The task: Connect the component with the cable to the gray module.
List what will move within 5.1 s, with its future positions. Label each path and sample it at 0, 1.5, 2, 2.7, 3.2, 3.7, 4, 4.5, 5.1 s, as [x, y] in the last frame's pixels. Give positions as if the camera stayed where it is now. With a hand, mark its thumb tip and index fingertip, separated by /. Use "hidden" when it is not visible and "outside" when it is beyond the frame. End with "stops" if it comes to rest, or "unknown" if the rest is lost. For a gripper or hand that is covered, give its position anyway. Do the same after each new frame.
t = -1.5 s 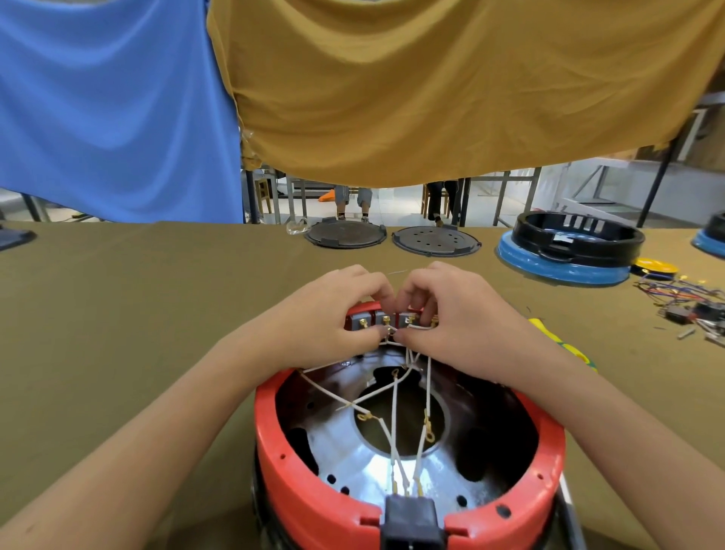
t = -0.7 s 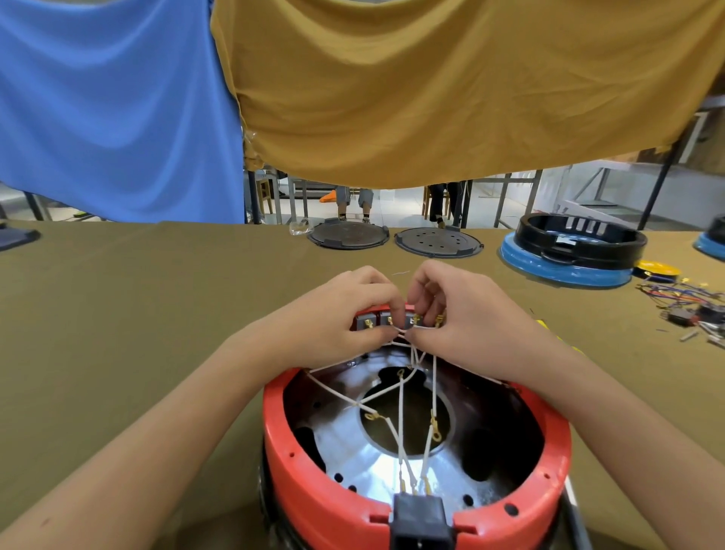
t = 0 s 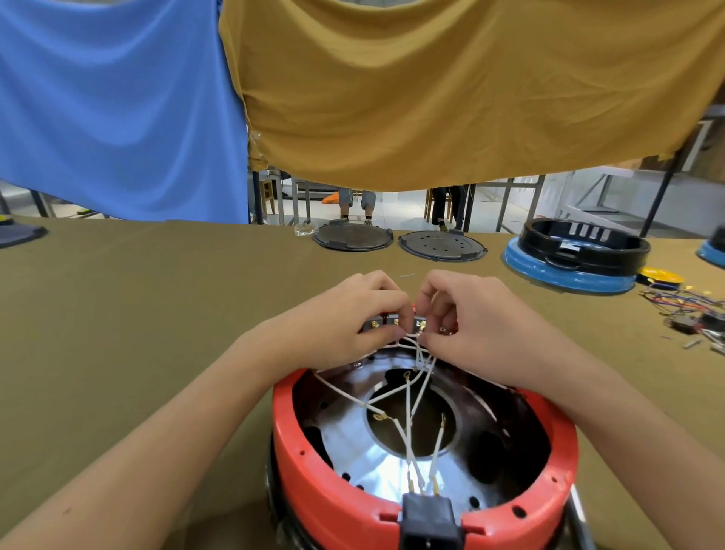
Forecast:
right hand: [419, 337]/[418, 318] [414, 338]/[418, 296] [417, 341]/[419, 304] stops

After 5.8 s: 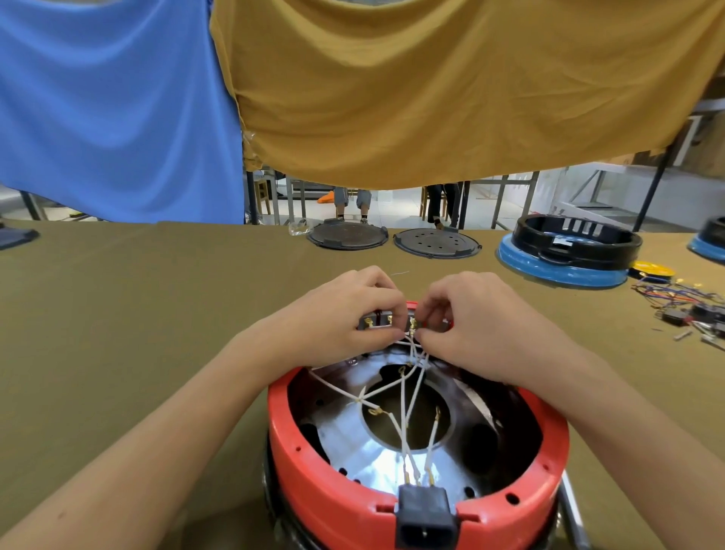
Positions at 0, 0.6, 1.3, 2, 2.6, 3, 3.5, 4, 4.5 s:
red round appliance housing: [417, 433] [417, 433] [416, 431] [414, 430] [401, 430] stops
gray switch module with white wires: [398, 321] [397, 322] [401, 321] [403, 319] [381, 322] stops
left hand: [406, 334]/[406, 334] [403, 334]/[405, 334] [408, 334]/[408, 307] [412, 327]/[415, 301] [401, 337]/[414, 324] [400, 332]/[397, 331] [403, 331]/[399, 330] [400, 331]/[399, 332] [403, 336]/[402, 336]
right hand: [414, 329]/[410, 325] [414, 332]/[406, 336] [404, 325]/[408, 302] [408, 323]/[409, 289] [415, 333]/[407, 318] [413, 336]/[411, 330] [413, 328]/[414, 332] [402, 330]/[404, 326] [406, 328]/[410, 330]

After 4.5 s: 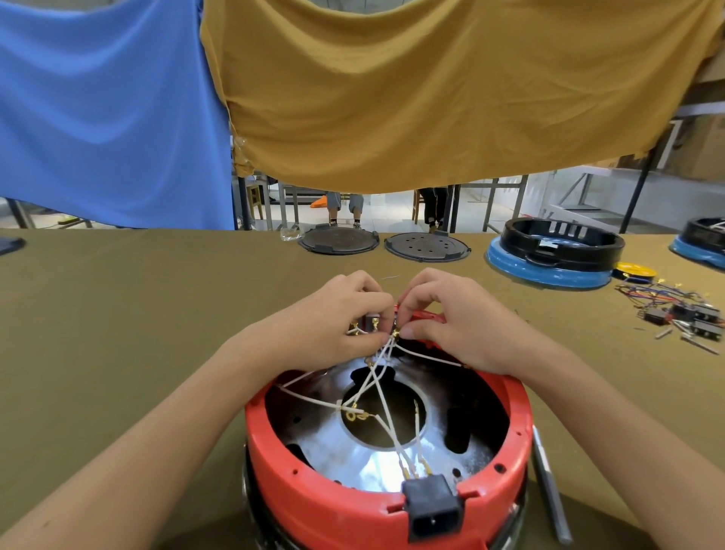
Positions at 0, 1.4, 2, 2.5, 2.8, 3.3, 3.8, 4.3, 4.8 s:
left hand: [391, 340]/[390, 339] [393, 337]/[389, 336] [394, 328]/[395, 302] [379, 328]/[386, 289] [375, 327]/[380, 303] [372, 326]/[380, 302] [373, 329]/[371, 312] [373, 330]/[369, 316] [362, 327]/[369, 311]
right hand: [394, 331]/[398, 333] [393, 325]/[402, 322] [396, 325]/[404, 319] [394, 315]/[393, 299] [380, 321]/[388, 309] [377, 324]/[382, 311] [379, 327]/[379, 310] [378, 330]/[374, 315] [374, 327]/[383, 325]

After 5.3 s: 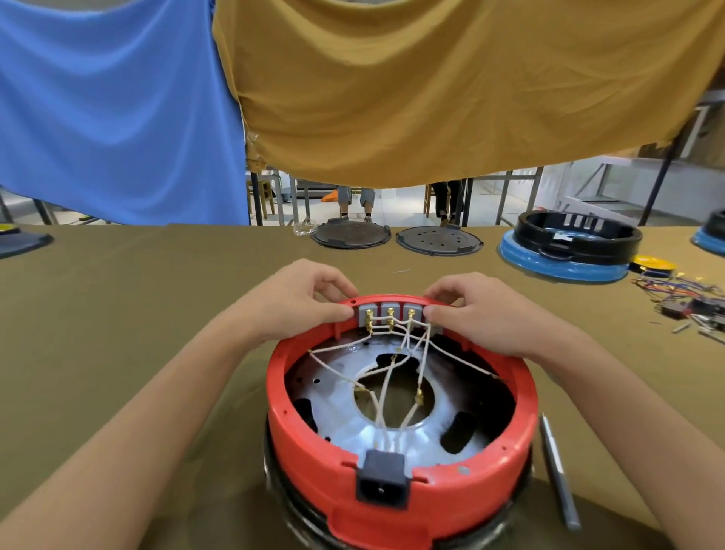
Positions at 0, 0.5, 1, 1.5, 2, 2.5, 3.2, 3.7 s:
red round appliance housing: [401, 414] [391, 398] [374, 368] [367, 339] [385, 332] [372, 293] [371, 326] [371, 325]
gray switch module with white wires: [400, 315] [414, 306] [432, 305] [435, 285] [451, 291] [443, 290] [433, 288] [436, 288]
left hand: [354, 310]/[360, 299] [302, 330]/[321, 314] [301, 333]/[311, 306] [287, 286]/[293, 265] [305, 323]/[311, 258] [292, 294]/[297, 266] [299, 323]/[298, 276] [321, 355]/[316, 305]
right hand: [423, 305]/[416, 298] [430, 306]/[423, 295] [436, 303]/[424, 280] [444, 281]/[437, 254] [454, 287]/[449, 282] [457, 255]/[448, 236] [436, 292]/[446, 265] [410, 330]/[428, 292]

